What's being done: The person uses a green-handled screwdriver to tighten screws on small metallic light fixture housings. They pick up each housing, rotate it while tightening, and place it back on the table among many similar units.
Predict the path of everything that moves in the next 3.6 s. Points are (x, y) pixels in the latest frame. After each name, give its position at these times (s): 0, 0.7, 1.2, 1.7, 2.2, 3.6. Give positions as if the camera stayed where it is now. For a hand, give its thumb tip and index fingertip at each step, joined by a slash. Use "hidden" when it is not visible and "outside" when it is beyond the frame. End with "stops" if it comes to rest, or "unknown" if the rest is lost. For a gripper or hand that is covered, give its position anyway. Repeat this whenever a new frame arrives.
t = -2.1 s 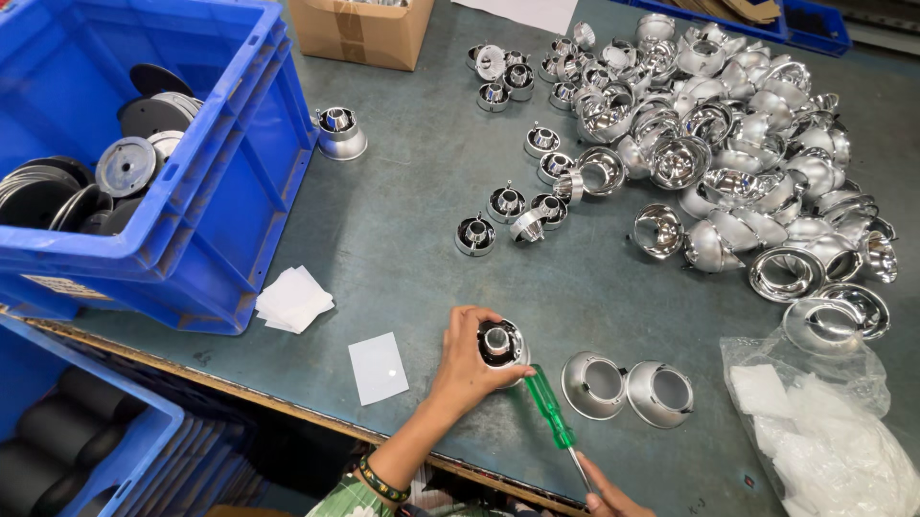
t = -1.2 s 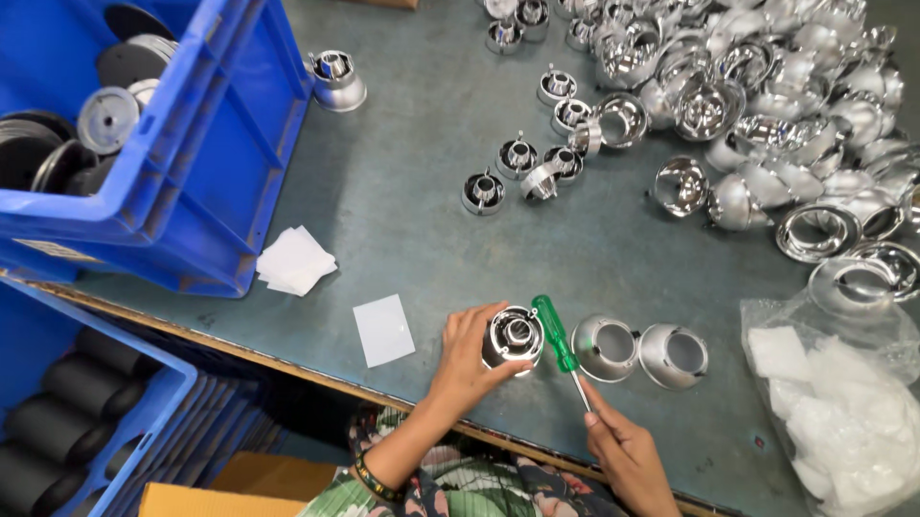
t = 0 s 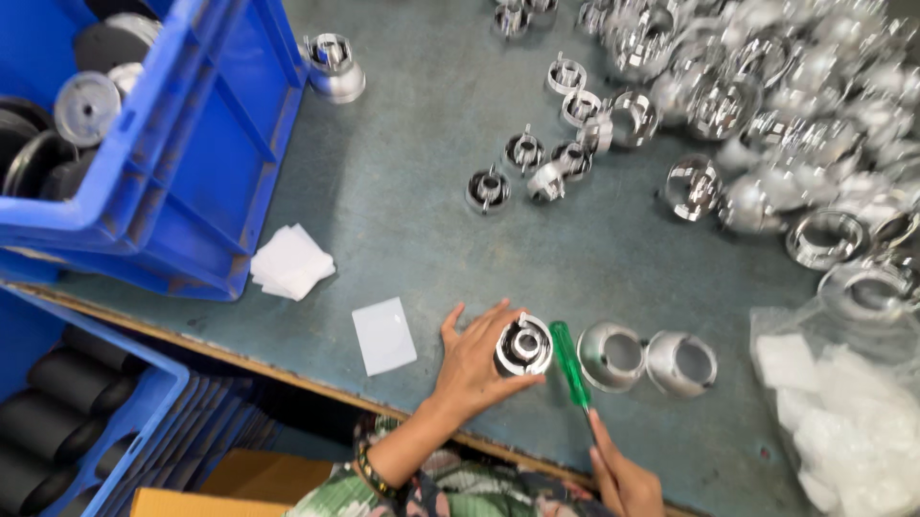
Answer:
green-handled screwdriver: (578, 388) (588, 353) (571, 348) (599, 366) (600, 352) (584, 355)
assembled metal light housing: (523, 348) (523, 342) (520, 342) (519, 344) (518, 342) (479, 311)
left hand: (542, 385)/(519, 312) (539, 377)/(515, 300) (534, 370)/(513, 304) (535, 373)/(514, 307) (533, 369)/(512, 305) (482, 318)/(465, 262)
right hand: (599, 447)/(604, 415) (588, 413)/(599, 381) (584, 412)/(589, 376) (606, 437)/(614, 402) (601, 419)/(605, 389) (588, 422)/(595, 385)

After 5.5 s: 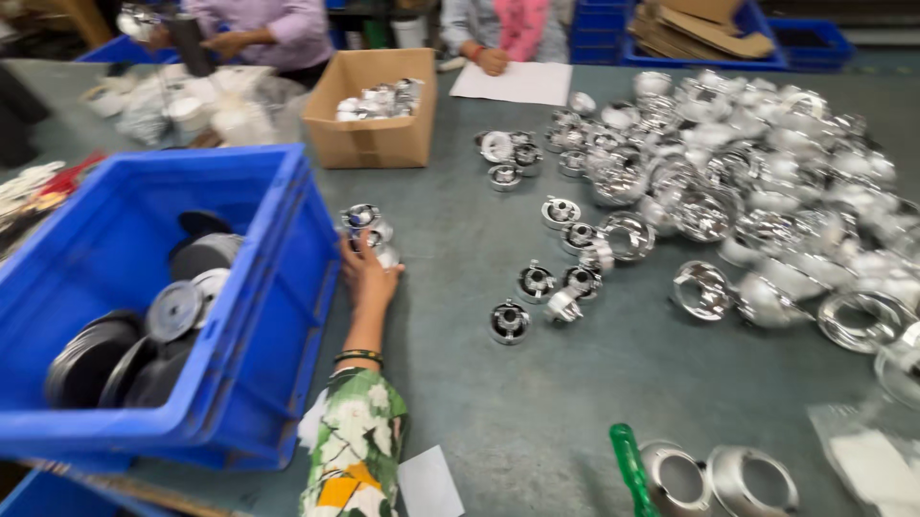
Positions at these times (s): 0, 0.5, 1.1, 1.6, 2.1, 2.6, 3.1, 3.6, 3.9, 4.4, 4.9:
green-handled screwdriver: hidden (625, 470) (697, 458) (795, 441) (786, 428) (681, 429) (687, 430) (702, 433) (700, 433) (704, 432) (695, 419)
silver cone reflector: (674, 478) (674, 478) (670, 476) (548, 459) (553, 463) (553, 463) (553, 463) (558, 463) (556, 471) (559, 471) (549, 470)
silver cone reflector: (752, 484) (752, 484) (752, 484) (752, 484) (740, 478) (666, 503) (652, 492) (660, 493) (659, 494) (660, 492) (655, 501)
left hand: (409, 258)/(363, 210) (504, 268)/(474, 221) outside/(659, 429) (549, 500)/(539, 403) (738, 448)/(748, 436) (643, 485)/(651, 469) (524, 401)/(521, 398) (572, 493)/(542, 434) (568, 494)/(538, 447) (577, 511)/(525, 424) (561, 503)/(531, 424)

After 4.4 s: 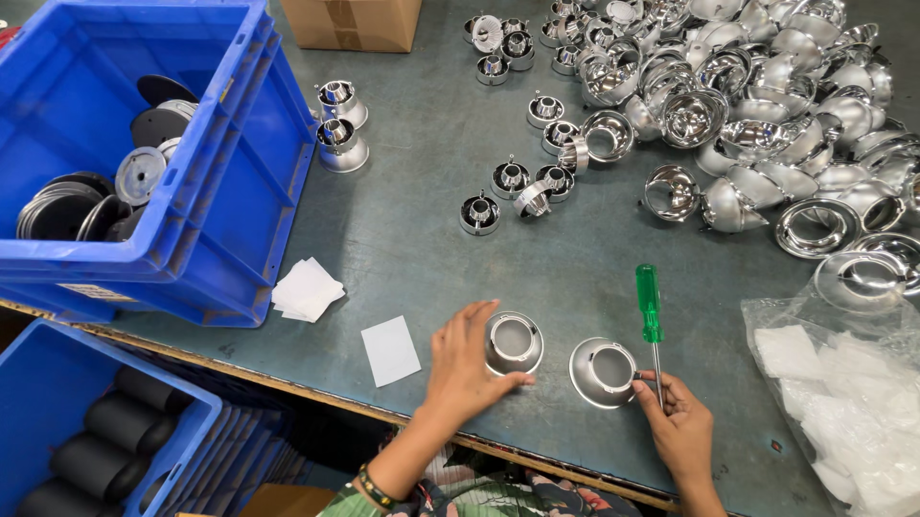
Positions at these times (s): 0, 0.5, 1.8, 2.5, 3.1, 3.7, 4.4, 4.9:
green-handled screwdriver: (653, 326) (646, 313) (662, 341) (634, 315) (626, 321) stops
silver cone reflector: (513, 343) (504, 343) (465, 282) stops
silver cone reflector: (604, 372) (599, 378) (565, 354) (561, 356) (573, 355) (571, 354) (578, 364) (580, 360)
round chrome and black insert: (479, 214) (479, 214) (505, 260) (559, 346) (577, 345) (574, 345) (578, 353) (579, 351)
left hand: (527, 378)/(487, 305) (513, 372)/(494, 306) (497, 283)/(495, 239) (560, 384)/(560, 309) (580, 379)/(581, 309) (585, 392)/(578, 303) (597, 380)/(590, 327) (596, 380)/(590, 330)
right hand: (638, 387)/(640, 372) (634, 374)/(633, 367) (651, 402)/(645, 393) (618, 369)/(617, 363) (607, 375)/(608, 368) (607, 377)/(610, 370) (596, 392)/(610, 383) (603, 388)/(614, 378)

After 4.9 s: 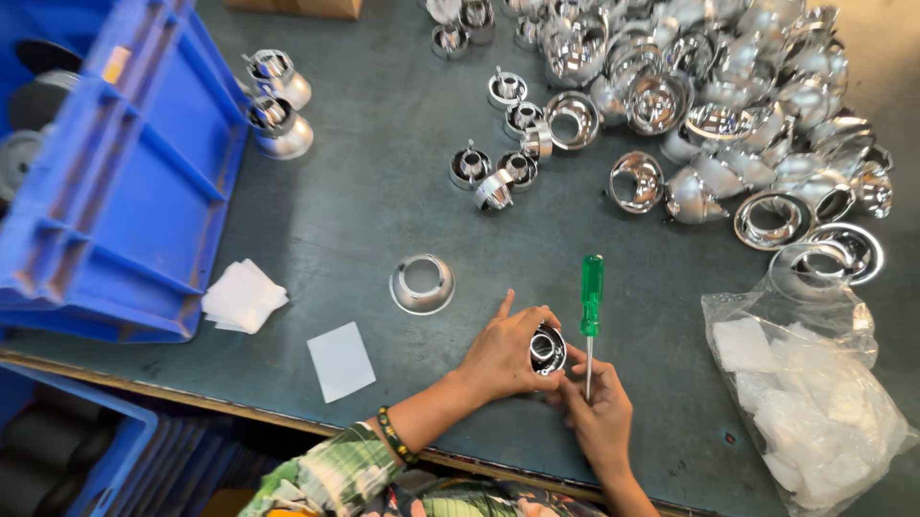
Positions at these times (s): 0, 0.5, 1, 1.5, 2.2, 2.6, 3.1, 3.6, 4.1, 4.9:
green-handled screwdriver: (589, 320) (582, 386) (611, 389) (594, 394) (570, 362) (592, 350) (604, 343) (602, 353) (599, 366) (606, 360)
silver cone reflector: (543, 352) (528, 360) (523, 367) (514, 347) (494, 342) (506, 346) (508, 337) (514, 335) (512, 358) (531, 355)
round chrome and black insert: (542, 348) (528, 357) (523, 362) (514, 341) (498, 335) (506, 338) (506, 330) (511, 328) (511, 355) (531, 348)
left hand: (558, 376)/(552, 325) (546, 394)/(529, 320) (542, 398)/(520, 320) (540, 378)/(513, 310) (509, 374)/(482, 297) (522, 375)/(500, 308) (528, 365)/(503, 297) (541, 368)/(481, 307) (539, 398)/(516, 320) (548, 385)/(522, 315)
right hand: (565, 381)/(576, 371) (592, 454)/(590, 423) (606, 455)/(614, 418) (615, 462)/(607, 432) (592, 427)/(589, 393) (591, 424)/(602, 381) (610, 409)/(611, 373) unknown

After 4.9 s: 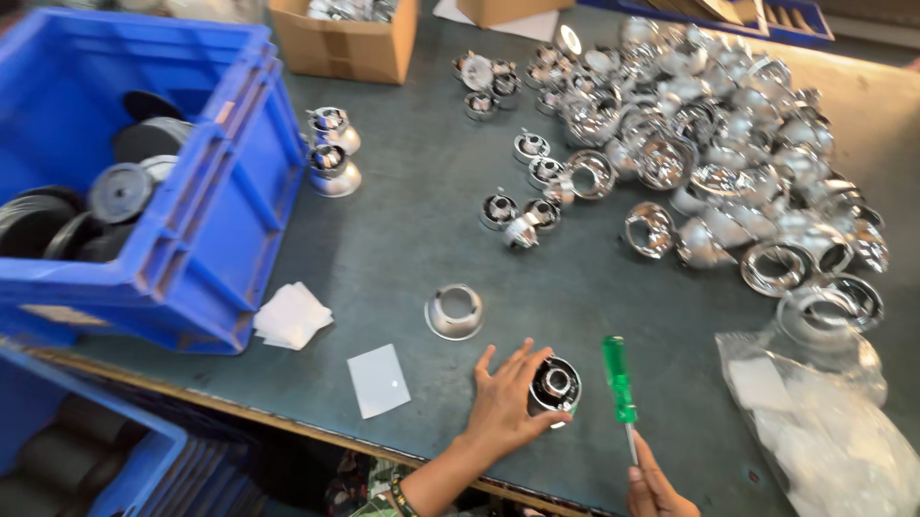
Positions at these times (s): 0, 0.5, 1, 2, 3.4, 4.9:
green-handled screwdriver: (624, 404) (455, 483) (666, 368) (637, 368) (641, 365) (579, 362)
silver cone reflector: (454, 310) (454, 310) (454, 310) (459, 309) (552, 384) (539, 403)
silver cone reflector: (553, 389) (556, 384) (427, 278) (339, 217) stops
round chrome and black insert: (555, 382) (556, 376) (407, 262) (333, 201) stops
round chrome and black insert: (520, 231) (520, 231) (520, 231) (520, 231) (522, 252) (549, 390)
left hand: (571, 420)/(545, 350) (572, 416)/(549, 344) (434, 286)/(400, 245) (462, 346)/(467, 274) (524, 273)/(527, 223) (558, 428)/(552, 358)
right hand: (629, 474)/(627, 441) (542, 498)/(513, 470) (654, 421)/(651, 390) (628, 426)/(629, 401) (627, 404)/(633, 376) (552, 432)/(570, 392)

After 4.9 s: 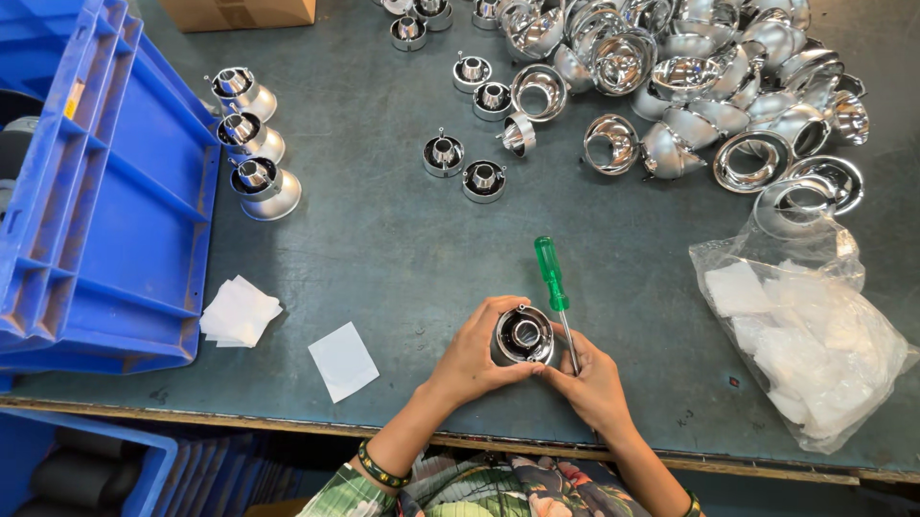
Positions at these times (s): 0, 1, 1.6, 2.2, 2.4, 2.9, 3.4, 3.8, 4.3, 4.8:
green-handled screwdriver: (556, 296) (558, 298) (559, 299) (566, 310) (566, 316) (572, 296) (653, 350) (632, 338) (602, 342) (557, 333)
silver cone reflector: (523, 342) (526, 341) (530, 341) (543, 357) (543, 365) (535, 326) (535, 335) (537, 334) (537, 344) (498, 308)
round chrome and black insert: (525, 333) (525, 332) (526, 332) (535, 341) (535, 345) (528, 325) (532, 333) (533, 332) (535, 335) (492, 308)
left hand: (538, 369)/(523, 300) (531, 366)/(532, 300) (544, 368)/(538, 300) (556, 369)/(542, 308) (555, 373)/(542, 318) (550, 359)/(537, 295) (555, 368)/(522, 303) (557, 367)/(522, 301) (519, 357)/(565, 307) (521, 329)/(470, 275)
right hand: (538, 369)/(551, 327) (536, 367)/(553, 328) (540, 369)/(554, 329) (551, 380)/(557, 346) (553, 388)/(559, 349) (574, 363)/(576, 324) (631, 420)/(638, 376) (635, 411)/(636, 373) (617, 398)/(610, 363) (564, 379)/(554, 344)

